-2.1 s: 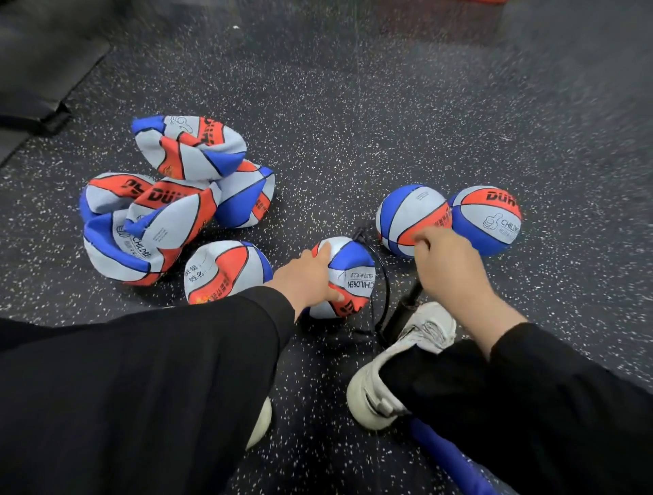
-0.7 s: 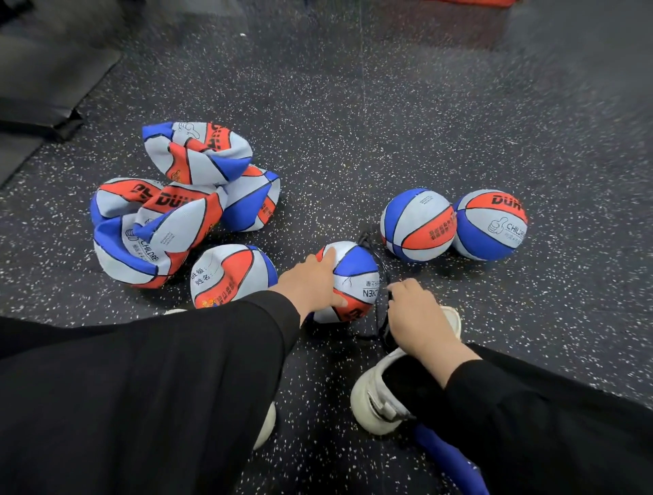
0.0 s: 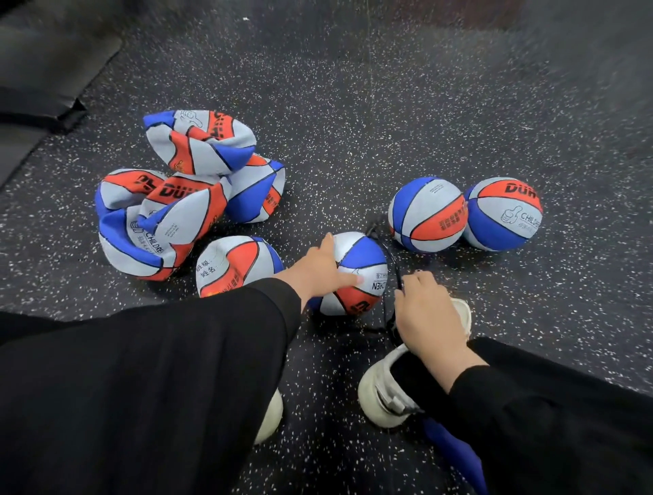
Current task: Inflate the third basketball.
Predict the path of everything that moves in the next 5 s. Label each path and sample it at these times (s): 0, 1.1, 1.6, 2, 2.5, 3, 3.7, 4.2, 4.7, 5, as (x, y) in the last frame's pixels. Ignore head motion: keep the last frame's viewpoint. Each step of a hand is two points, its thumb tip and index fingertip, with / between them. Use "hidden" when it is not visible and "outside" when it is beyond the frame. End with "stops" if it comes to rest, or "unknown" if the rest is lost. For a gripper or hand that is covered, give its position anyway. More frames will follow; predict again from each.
black hand pump with hose: (394, 322) (397, 323) (414, 314) (401, 324) (413, 316) (396, 324) (397, 323) (416, 314) (401, 324) (411, 314)
right hand: (399, 301)/(405, 300) (414, 284)/(416, 283) (440, 230)/(434, 245) (410, 292)/(411, 286) (444, 240)/(436, 248) (404, 288)/(402, 292) (409, 289)/(410, 292) (446, 231)/(446, 246) (411, 280)/(409, 292) (440, 225)/(441, 244)

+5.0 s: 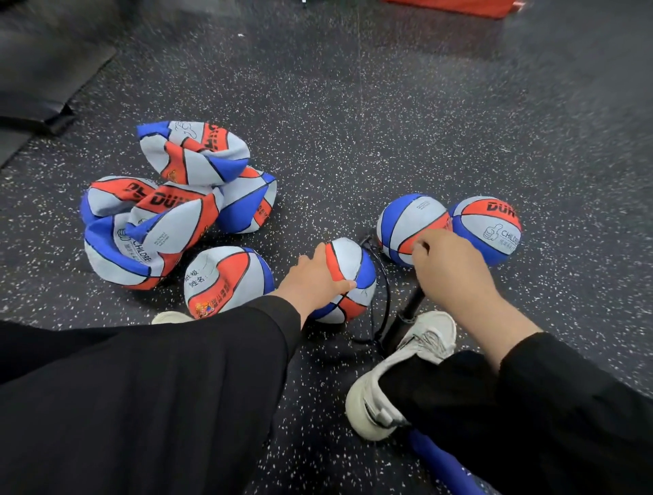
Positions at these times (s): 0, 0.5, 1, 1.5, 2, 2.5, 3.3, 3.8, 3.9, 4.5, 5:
black hand pump with hose: (399, 327) (390, 341) (401, 328) (391, 339) (393, 335) (395, 333) (387, 335) (401, 329) (401, 330) (388, 336) (396, 333)
right hand: (426, 241)/(428, 259) (402, 307)/(399, 308) (413, 246)/(420, 259) (405, 300)/(399, 300) (406, 279)/(409, 286) (414, 284)/(405, 279) (392, 304)/(395, 294) (429, 250)/(412, 251) (431, 254)/(414, 257) (402, 299)/(397, 299) (419, 276)/(413, 278)

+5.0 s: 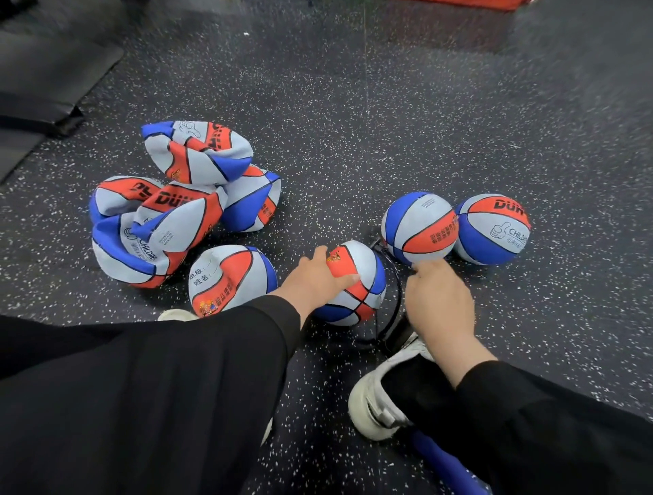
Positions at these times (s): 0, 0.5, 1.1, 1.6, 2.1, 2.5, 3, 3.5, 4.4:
red, white and blue basketball: (346, 284) (345, 284) (346, 284) (346, 286) (345, 285) (346, 287) (350, 289) (356, 295) (349, 283)
black hand pump with hose: (399, 333) (395, 335) (382, 339) (402, 328) (383, 335) (400, 327) (379, 337) (402, 327) (406, 325)
left hand: (357, 277)/(325, 247) (359, 282)/(315, 247) (359, 280)/(313, 249) (362, 283)/(316, 251) (359, 284)/(314, 250) (361, 290)/(314, 250) (357, 279)/(317, 261) (371, 292)/(323, 267) (353, 301)/(332, 242)
right hand: (422, 276)/(417, 278) (412, 293)/(405, 285) (394, 312)/(395, 307) (435, 248)/(425, 238) (400, 314)/(398, 303) (431, 244)/(423, 243) (388, 309)/(391, 300) (423, 252)/(414, 243) (436, 243)/(423, 231)

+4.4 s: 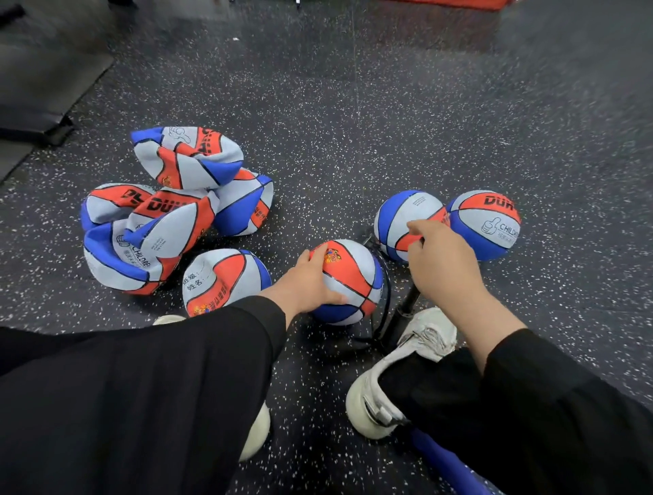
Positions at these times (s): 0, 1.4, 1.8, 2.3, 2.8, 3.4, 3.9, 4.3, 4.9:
red, white and blue basketball: (343, 283) (342, 284) (341, 284) (344, 284) (350, 292) (342, 304) (348, 307) stops
black hand pump with hose: (399, 322) (378, 332) (397, 325) (395, 329) (395, 327) (399, 317) (402, 323) stops
left hand: (347, 300)/(325, 242) (345, 305)/(323, 244) (345, 304)/(324, 244) (356, 289)/(330, 246) (362, 293)/(329, 244) (365, 301)/(351, 256) (375, 313)/(361, 263) (371, 319)/(362, 266) (366, 318)/(355, 265)
right hand: (426, 240)/(413, 229) (391, 312)/(388, 308) (422, 247)/(410, 246) (413, 274)/(410, 275) (390, 274)/(406, 258) (358, 267)/(377, 269) (365, 270)/(378, 275) (369, 276)/(375, 281) (379, 255)/(385, 266)

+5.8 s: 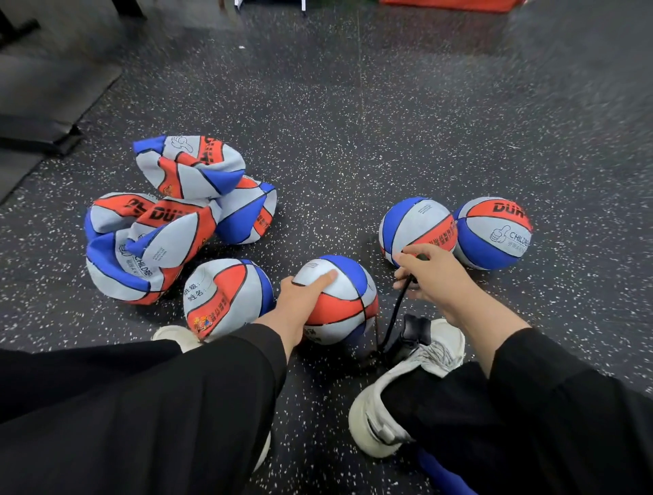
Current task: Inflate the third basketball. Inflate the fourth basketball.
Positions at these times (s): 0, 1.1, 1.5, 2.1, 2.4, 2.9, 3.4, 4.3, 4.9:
red, white and blue basketball: (334, 299) (362, 178) (371, 173) (377, 173) (381, 172) (384, 171) (367, 153) (310, 164) (310, 164)
red, white and blue basketball: (229, 298) (229, 298) (229, 298) (229, 298) (229, 298) (229, 298) (229, 301) (229, 306) (355, 209)
red, white and blue basketball: (417, 233) (410, 214) (410, 209) (410, 209) (410, 209) (410, 209) (410, 204) (398, 198) (398, 198)
red, white and blue basketball: (493, 233) (493, 233) (493, 233) (481, 221) (481, 220) (484, 219) (490, 230) stops
left hand: (333, 270)/(298, 276) (349, 204)/(338, 177) (357, 203)/(345, 172) (348, 202)/(335, 178) (347, 202)/(336, 176) (349, 202)/(338, 175) (349, 213)/(338, 211) (259, 314)/(244, 265) (361, 245)/(339, 192)
right hand: (396, 251)/(399, 250) (417, 200)/(426, 197) (450, 182)/(459, 173) (478, 217)/(488, 217) (478, 220)/(486, 213) (471, 221)/(487, 206) (370, 173)/(367, 176) (318, 286)/(321, 271) (389, 199)/(385, 217)

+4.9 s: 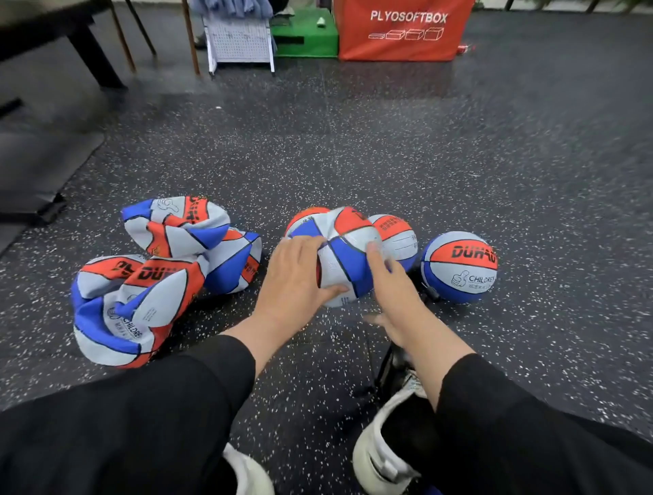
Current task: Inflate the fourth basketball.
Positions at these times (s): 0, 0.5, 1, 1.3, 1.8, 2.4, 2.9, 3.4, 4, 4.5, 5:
red, white and blue basketball: (335, 255) (361, 229) (352, 215) (342, 225) (336, 200) (351, 219) (361, 201) (337, 231) (318, 334) (321, 333) (330, 312)
left hand: (345, 286)/(319, 240) (330, 226)/(313, 178) (321, 195)/(320, 192) (338, 247)/(316, 178) (299, 180)/(290, 158) (353, 246)/(334, 169) (328, 176)/(309, 158) (315, 209)/(306, 196) (322, 328)/(299, 308) (316, 336)/(301, 315) (326, 319)/(312, 292)
right hand: (365, 242)/(364, 257) (389, 224)/(372, 229) (385, 216)/(360, 220) (367, 200)/(365, 200) (353, 234)/(366, 194) (397, 180)/(347, 199) (380, 216)/(404, 168) (364, 235)/(370, 197) (431, 287)/(433, 297) (367, 300)/(363, 296) (370, 291)/(366, 304)

